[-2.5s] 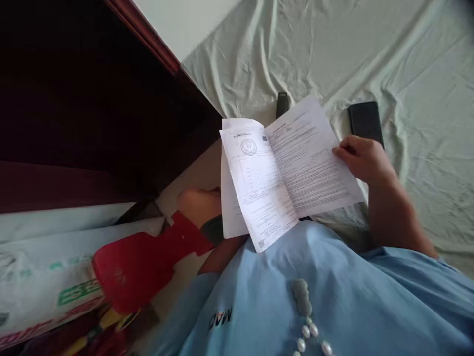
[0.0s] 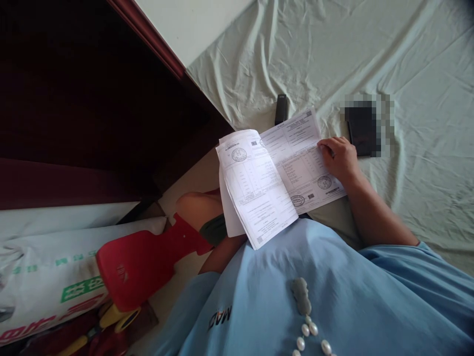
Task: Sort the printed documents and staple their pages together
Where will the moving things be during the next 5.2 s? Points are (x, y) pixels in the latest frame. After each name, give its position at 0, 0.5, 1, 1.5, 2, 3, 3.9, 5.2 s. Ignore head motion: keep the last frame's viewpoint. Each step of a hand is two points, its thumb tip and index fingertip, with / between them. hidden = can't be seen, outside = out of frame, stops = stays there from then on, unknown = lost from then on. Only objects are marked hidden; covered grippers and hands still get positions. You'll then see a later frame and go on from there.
stack of printed documents: (280, 180) (280, 180) (282, 172) (288, 173) (288, 173) (292, 175) (294, 174) (298, 176)
right hand: (323, 146)/(315, 148) (322, 147)/(314, 148) (324, 145)/(316, 147) (321, 143)/(318, 145) (309, 159)/(306, 159) (300, 150)/(298, 152) (269, 141)/(265, 143) (270, 147)/(263, 148)

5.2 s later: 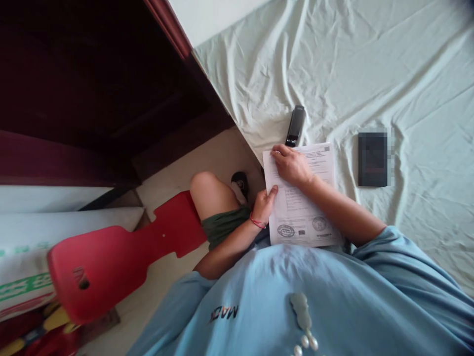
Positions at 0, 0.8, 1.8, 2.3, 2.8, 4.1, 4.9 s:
stack of printed documents: (302, 196) (302, 196) (304, 194) (304, 198) (303, 199) (317, 203) (314, 196)
left hand: (278, 185)/(282, 190) (281, 187)/(283, 195) (280, 186)/(283, 192) (284, 189)/(280, 199) (282, 188)/(277, 201) (293, 196)/(291, 206) (281, 155)/(281, 158)

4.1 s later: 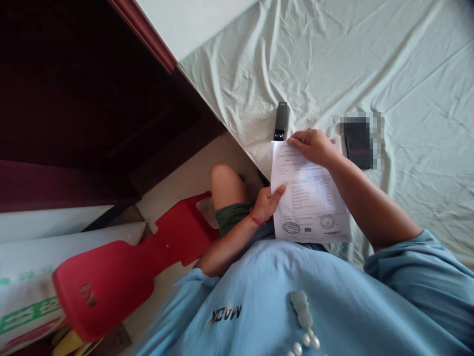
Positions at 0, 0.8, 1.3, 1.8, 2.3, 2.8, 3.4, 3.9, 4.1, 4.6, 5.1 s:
stack of printed documents: (310, 191) (307, 185) (307, 182) (307, 182) (304, 184) stops
left hand: (286, 186)/(287, 197) (271, 150)/(271, 152) (270, 140)/(270, 145) stops
right hand: (289, 140)/(288, 147) (286, 139)/(285, 145) (285, 134)/(287, 143) (287, 134)/(290, 142) (289, 133)/(289, 141) (289, 133)/(288, 139) (286, 133)/(287, 139) (286, 133)/(276, 121) (288, 132)/(271, 125) (290, 136)/(272, 129) (290, 137)/(272, 130)

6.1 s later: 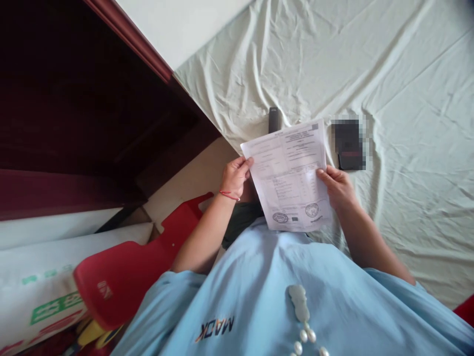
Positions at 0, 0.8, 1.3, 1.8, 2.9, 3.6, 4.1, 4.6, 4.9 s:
stack of printed documents: (289, 176) (276, 176) (280, 175) (286, 176) (296, 177) (297, 184) (299, 193) (303, 190) (296, 184)
black stapler: (275, 121) (275, 121) (275, 121) (275, 121) (275, 121) (275, 121) (273, 124) (281, 117) (287, 110)
left hand: (257, 158)/(252, 165) (256, 184)/(258, 177) (263, 189)/(268, 192) (270, 194)/(276, 198) (278, 195)/(280, 206) (280, 197)/(282, 208) (280, 200)/(281, 210) (284, 196)/(284, 206) (274, 191)/(276, 201)
right hand: (315, 171)/(314, 176) (304, 173)/(303, 177) (309, 174)/(307, 179) (313, 176)/(316, 181) (327, 178)/(337, 188) (330, 172)/(328, 174) (266, 132)/(273, 112) (277, 120)/(281, 104) (287, 104)/(293, 90)

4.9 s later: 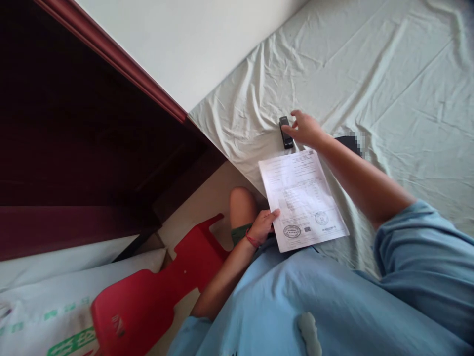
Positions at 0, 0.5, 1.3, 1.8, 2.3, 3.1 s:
left hand: (282, 209)/(284, 219) (283, 206)/(285, 216) (287, 206)/(285, 219) stops
right hand: (286, 128)/(290, 115) (327, 198)/(332, 203) (337, 196)/(339, 204) (331, 190)/(337, 199) (336, 191)/(336, 195) (336, 195)/(339, 203)

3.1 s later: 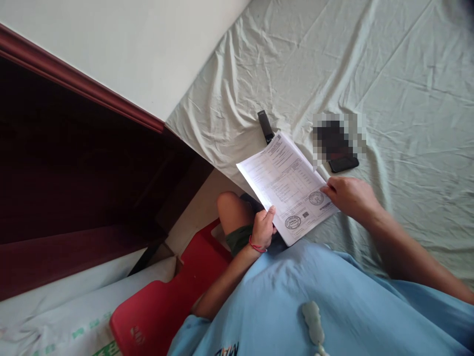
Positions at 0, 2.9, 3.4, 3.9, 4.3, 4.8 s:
right hand: (325, 187)/(330, 194) (314, 175)/(315, 162) (313, 178)/(316, 170) (319, 174)/(319, 176) (321, 176)/(320, 178) (323, 175)/(319, 177)

